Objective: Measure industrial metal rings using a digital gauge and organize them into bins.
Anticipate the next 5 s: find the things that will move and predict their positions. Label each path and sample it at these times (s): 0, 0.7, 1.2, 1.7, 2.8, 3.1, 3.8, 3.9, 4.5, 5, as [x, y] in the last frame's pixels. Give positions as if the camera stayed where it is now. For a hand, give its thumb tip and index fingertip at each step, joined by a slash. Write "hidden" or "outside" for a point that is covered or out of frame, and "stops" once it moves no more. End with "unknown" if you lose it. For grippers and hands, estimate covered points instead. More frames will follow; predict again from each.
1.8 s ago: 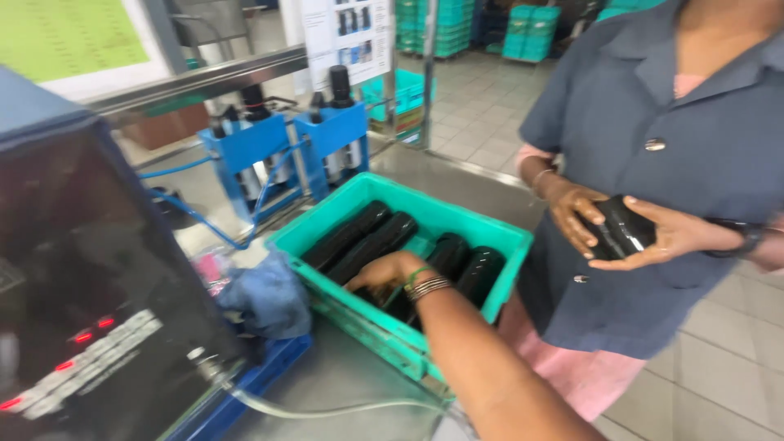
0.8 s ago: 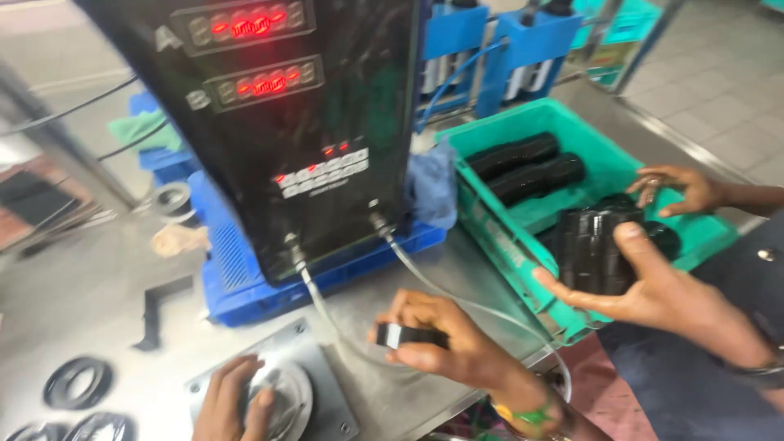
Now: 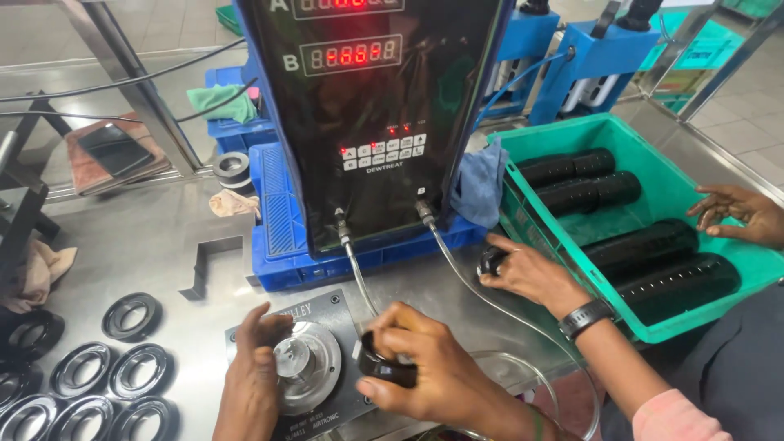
black metal ring: [388, 360] [289, 371] [301, 357] [304, 353] [302, 359] [284, 349] [205, 339] [199, 328] [205, 303] [152, 375]
black metal ring: [494, 258] [494, 258] [494, 258] [494, 258] [543, 234] [514, 248] [310, 364] [304, 371] [295, 374] [302, 359]
left hand: [272, 345]/[271, 310] [197, 367]/[233, 319] [334, 379]/[294, 325] [339, 381]/[300, 325] [338, 390]/[298, 331] [318, 376]/[277, 372] [236, 351]/[218, 336] [233, 340]/[216, 326] [238, 315]/[211, 307] [192, 372]/[153, 385]
right hand: [402, 360]/[422, 352] [480, 250]/[473, 253] [513, 268]/[516, 258] [489, 254]/[510, 222] [594, 226]/[535, 203] [586, 255]/[503, 222] [283, 405]/[278, 344] [275, 413]/[266, 351] [265, 424]/[252, 362] [446, 231]/[453, 218]

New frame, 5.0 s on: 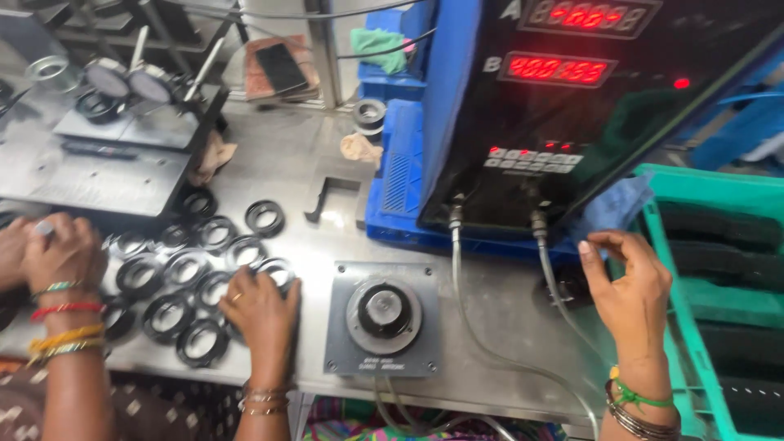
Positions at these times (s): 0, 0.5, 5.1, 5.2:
black metal ring: [274, 277] [228, 273] stops
black metal ring: [383, 309] [383, 316] hidden [293, 247]
left hand: [297, 284]/[267, 283] [410, 351]/[396, 284] unknown
right hand: [576, 249]/[588, 239] [555, 295]/[589, 254] [565, 296]/[602, 263] [570, 295]/[604, 265]

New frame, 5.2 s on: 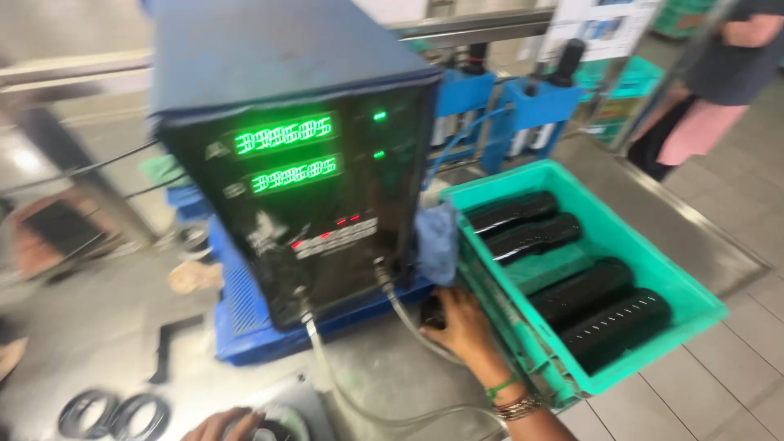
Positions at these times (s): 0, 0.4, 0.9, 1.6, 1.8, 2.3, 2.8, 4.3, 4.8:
black metal ring: [141, 418] [141, 418] [141, 418] [141, 418] [141, 418] [141, 418] outside outside outside
black metal ring: hidden outside outside outside [160, 420] [155, 408] outside outside outside
black metal ring: [435, 312] [455, 295] outside outside outside outside outside outside [155, 427]
black metal ring: hidden [431, 327] [431, 327] [431, 327] [431, 327] [431, 327] [426, 333] [298, 433] outside
right hand: [424, 330]/[436, 291] [424, 321]/[440, 278] outside [375, 350]/[375, 321] [440, 307]/[442, 284] [444, 325]/[449, 298] [420, 351]/[425, 305] outside/[288, 404] outside

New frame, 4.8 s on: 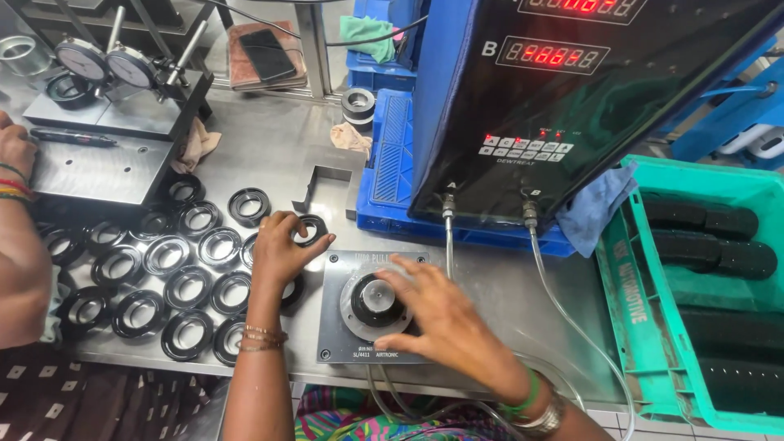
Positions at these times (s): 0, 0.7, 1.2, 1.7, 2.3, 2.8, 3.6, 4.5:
black metal ring: [256, 251] [256, 251] [256, 256] [225, 236] [229, 181] [231, 170] stops
black metal ring: [309, 230] [328, 201] [300, 263] [268, 229] [258, 219] [253, 197] stops
black metal ring: [249, 206] [249, 206] [249, 206] [249, 206] [272, 175] [275, 163] stops
black metal ring: [233, 293] [233, 293] [224, 295] [198, 276] [205, 211] [208, 201] stops
black metal ring: [186, 334] [186, 334] [186, 334] [186, 334] [186, 334] [182, 322] [202, 249] [202, 249]
black metal ring: [234, 341] [234, 341] [234, 341] [234, 341] [236, 321] [237, 310] [257, 239] [252, 241]
left hand: [332, 240]/[301, 240] [330, 222]/[327, 212] [314, 281]/[291, 272] [284, 241]/[262, 234] [272, 185]/[255, 172] [271, 294]/[232, 282] [275, 230]/[256, 223] [280, 238]/[265, 234]
right hand: [383, 341]/[387, 271] [633, 268]/[651, 258] [623, 294]/[665, 265] [623, 289]/[664, 261] [619, 285]/[665, 258] [612, 273]/[669, 255] [609, 280]/[656, 263] [606, 282]/[654, 262]

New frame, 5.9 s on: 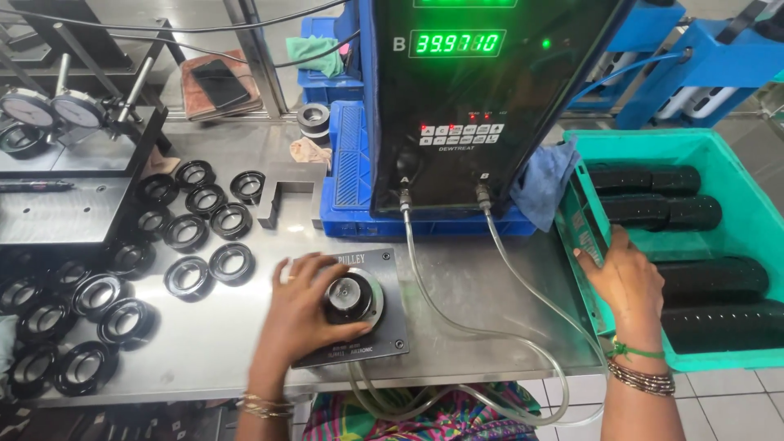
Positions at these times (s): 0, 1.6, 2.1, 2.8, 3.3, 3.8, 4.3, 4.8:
black metal ring: [347, 296] [287, 197] [263, 243] [179, 251] stops
black metal ring: hidden hidden hidden [516, 233] [319, 302] [338, 293] [347, 295] [347, 294]
black metal ring: hidden hidden hidden [532, 219] [339, 284] [395, 265] [432, 264] [444, 260]
left hand: [368, 326]/[346, 266] [306, 223]/[299, 211] [292, 268]/[266, 260] [308, 268]/[310, 265] [284, 285]/[312, 280] [368, 314]/[334, 263] [378, 344]/[355, 277] [379, 345]/[356, 268]

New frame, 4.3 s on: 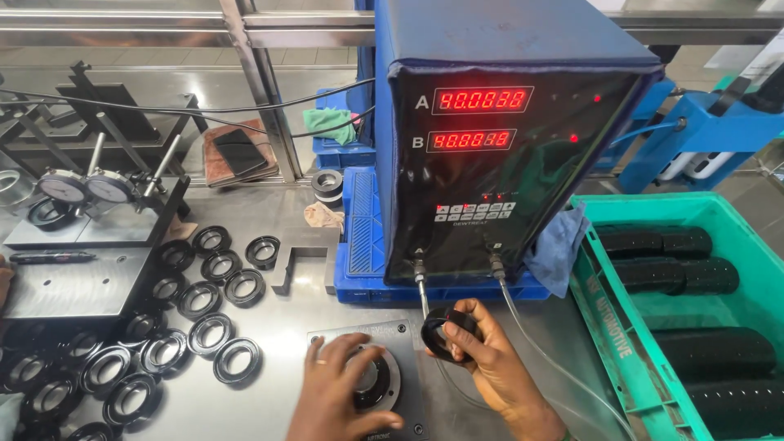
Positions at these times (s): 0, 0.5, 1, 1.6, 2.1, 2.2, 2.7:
black metal ring: [366, 377] [366, 375] [366, 377] [272, 357] [239, 349] stops
black metal ring: [448, 334] [460, 332] [461, 331] [348, 375] [356, 374] stops
left hand: [397, 425]/[372, 351] [397, 426]/[371, 340] [395, 408]/[369, 344] [296, 362]/[268, 356] [272, 350]/[250, 342] [326, 367]/[303, 342] [356, 417]/[332, 344]
right hand: [449, 327]/[454, 316] [472, 317]/[469, 312] [467, 319]/[470, 313] [334, 417]/[339, 392] [667, 278]/[698, 270] [687, 300]/[728, 302] [729, 302]/[747, 312]

